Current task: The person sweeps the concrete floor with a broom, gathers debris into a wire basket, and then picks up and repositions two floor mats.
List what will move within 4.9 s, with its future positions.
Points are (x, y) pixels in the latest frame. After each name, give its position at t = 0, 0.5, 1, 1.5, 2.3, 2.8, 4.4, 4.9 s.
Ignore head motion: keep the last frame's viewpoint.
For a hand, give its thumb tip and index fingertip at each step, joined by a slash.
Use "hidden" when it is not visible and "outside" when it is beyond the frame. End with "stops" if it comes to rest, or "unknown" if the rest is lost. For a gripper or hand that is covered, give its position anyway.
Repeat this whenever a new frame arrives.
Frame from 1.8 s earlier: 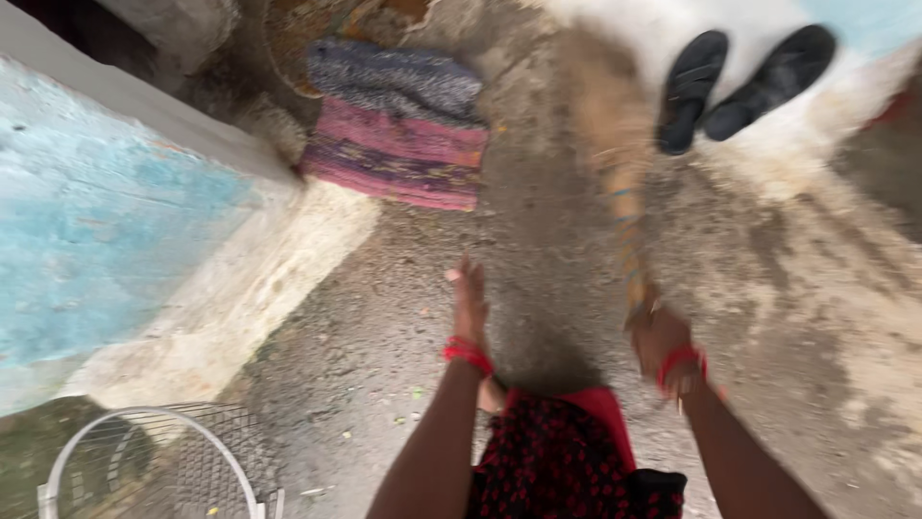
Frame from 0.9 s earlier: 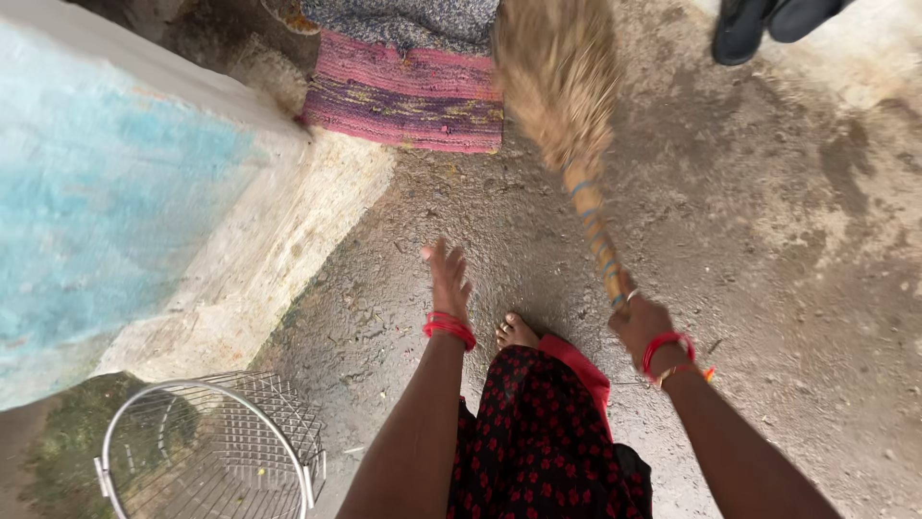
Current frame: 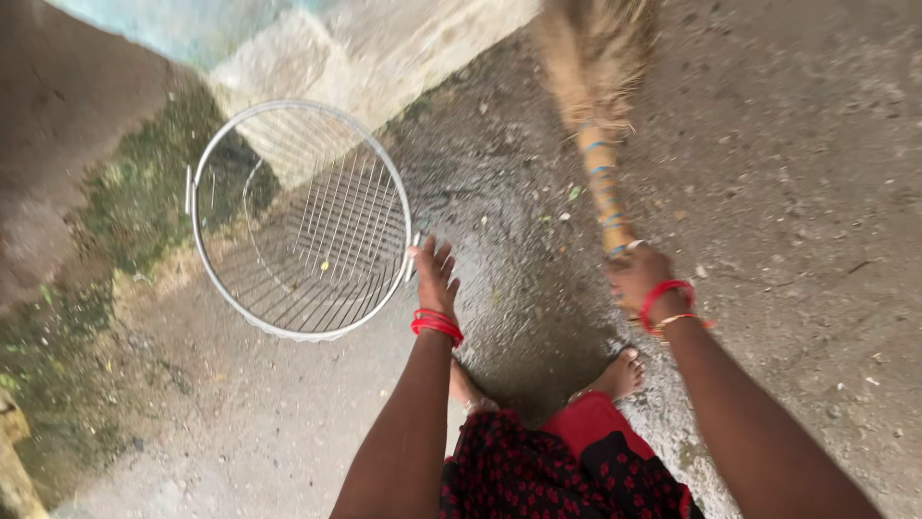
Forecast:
straw hand broom: (595, 137) (618, 185) (498, 238) (524, 250) (447, 155) (449, 165) (382, 220) (387, 243)
round steel wire basket: (303, 221) (303, 221) (303, 221) (303, 221) (318, 216) (333, 214) (208, 384) (169, 393)
left hand: (411, 250)/(430, 237) (406, 238)/(437, 232) (405, 284)/(437, 269) (378, 319)/(413, 293) (369, 298)/(357, 283) (391, 315)/(383, 301) (264, 274)/(275, 265) (276, 308)/(293, 299)
right hand: (604, 266)/(613, 261) (604, 373)/(614, 373) (489, 378)/(500, 358) (522, 398)/(531, 355) (398, 305)/(414, 280) (415, 316)/(432, 285) (388, 347)/(396, 330) (405, 372)/(412, 332)

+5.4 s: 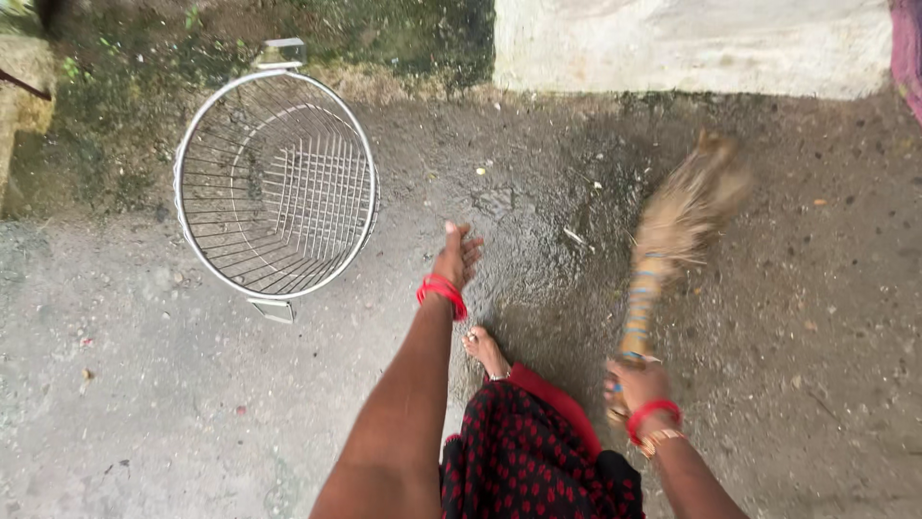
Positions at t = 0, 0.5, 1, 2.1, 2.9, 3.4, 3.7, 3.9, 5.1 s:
straw hand broom: (653, 270) (543, 178) (487, 125) (467, 55) outside stops
left hand: (449, 222)/(467, 224) (432, 200)/(454, 202) (398, 164)/(421, 172) (465, 61)/(449, 58) outside outside outside outside outside
right hand: (603, 355)/(611, 353) (514, 297)/(542, 266) (483, 242)/(504, 201) (532, 113)/(529, 76) outside outside outside outside outside

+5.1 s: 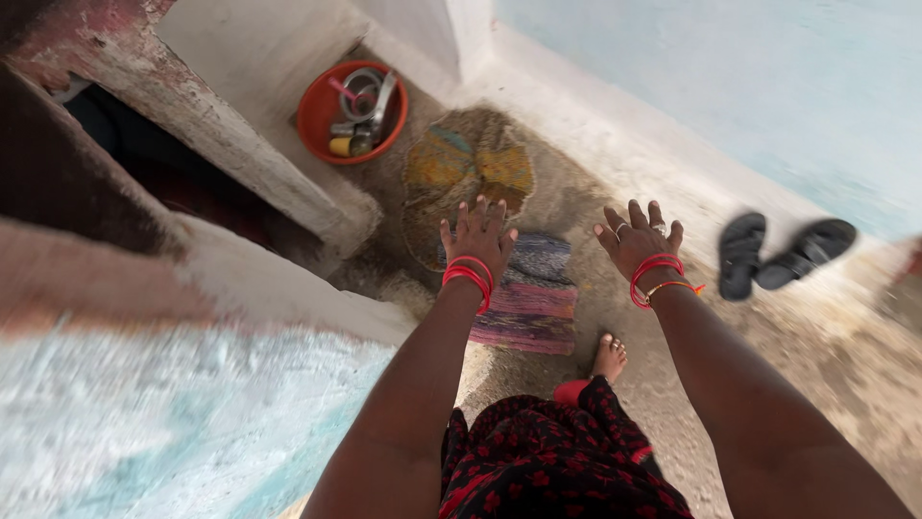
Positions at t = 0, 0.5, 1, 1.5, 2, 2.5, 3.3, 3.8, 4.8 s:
pink and blue striped mat: (527, 294) (527, 294) (527, 294) (527, 294) (524, 295) (557, 201) (573, 87) (615, 88) outside
left hand: (513, 230)/(499, 199) (503, 221)/(485, 205) (490, 257)/(477, 243) (460, 258)/(435, 251) (506, 281)/(506, 267) (545, 234)/(533, 217) (520, 111)/(511, 58) (508, 16)/outside outside
right hand: (596, 229)/(608, 208) (570, 219)/(568, 189) (531, 252)/(528, 228) (507, 259)/(503, 237) (501, 256)/(520, 245) (579, 166)/(576, 172) outside outside outside

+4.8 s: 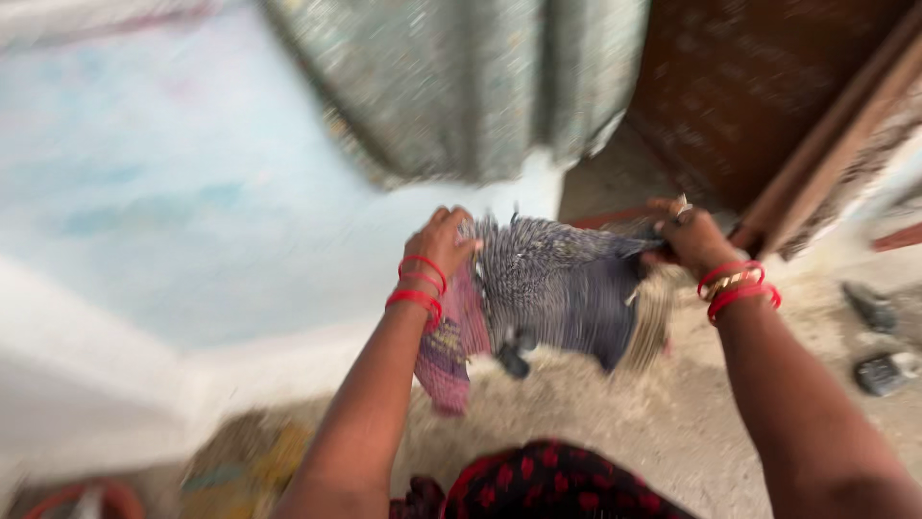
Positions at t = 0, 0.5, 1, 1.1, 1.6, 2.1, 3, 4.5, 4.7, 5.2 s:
pink and blue striped mat: (540, 288) (641, 287) (666, 258) (668, 250) (661, 230) (642, 193) (627, 220) stops
left hand: (483, 245)/(467, 224) (623, 237)/(613, 218) (655, 207)/(647, 193) (656, 199)/(649, 184) (657, 187)/(652, 175) (639, 152)/(635, 141) (605, 284)/(602, 270) (619, 247)/(611, 237) (637, 230)/(627, 220) (687, 173)/(683, 162)
right hand: (654, 232)/(644, 211) (780, 246)/(779, 216) (767, 223)/(759, 201) (767, 214)/(762, 194) (735, 195)/(728, 180) (690, 154)/(683, 144) (655, 275)/(650, 260) (659, 237)/(667, 234) (677, 223)/(686, 222) (727, 184)/(736, 181)

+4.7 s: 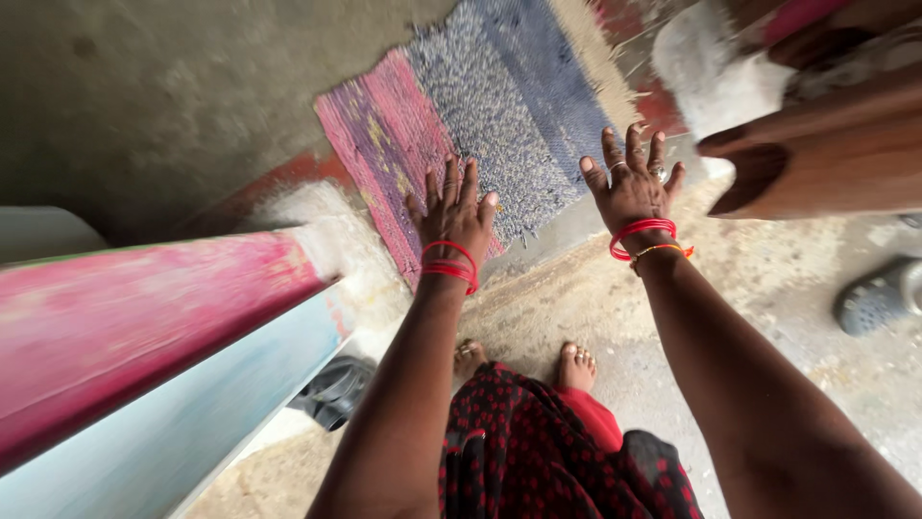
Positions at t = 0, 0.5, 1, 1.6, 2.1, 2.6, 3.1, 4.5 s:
left hand: (492, 196)/(471, 158) (580, 200)/(573, 119) outside unknown
right hand: (582, 162)/(608, 129) (720, 208)/(756, 140) outside outside outside outside outside unknown

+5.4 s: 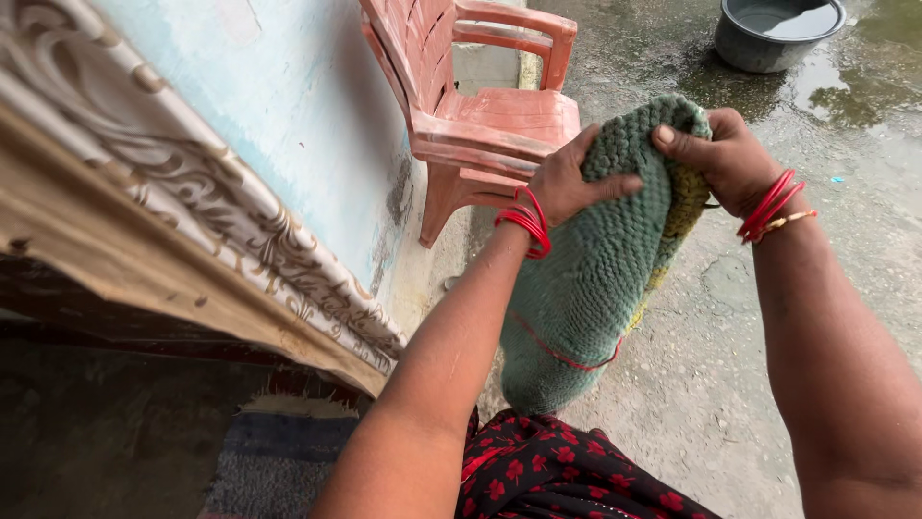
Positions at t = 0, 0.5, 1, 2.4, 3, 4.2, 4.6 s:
green and yellow knitted mat: (602, 252) (515, 293) (406, 358) (65, 515) outside outside outside
left hand: (630, 182)/(602, 120) (513, 213)/(487, 183) (244, 368)/(224, 357) outside outside outside outside
right hand: (655, 141)/(650, 143) (561, 237)/(565, 209) (449, 278)/(449, 257) (23, 385)/(22, 365) outside outside outside

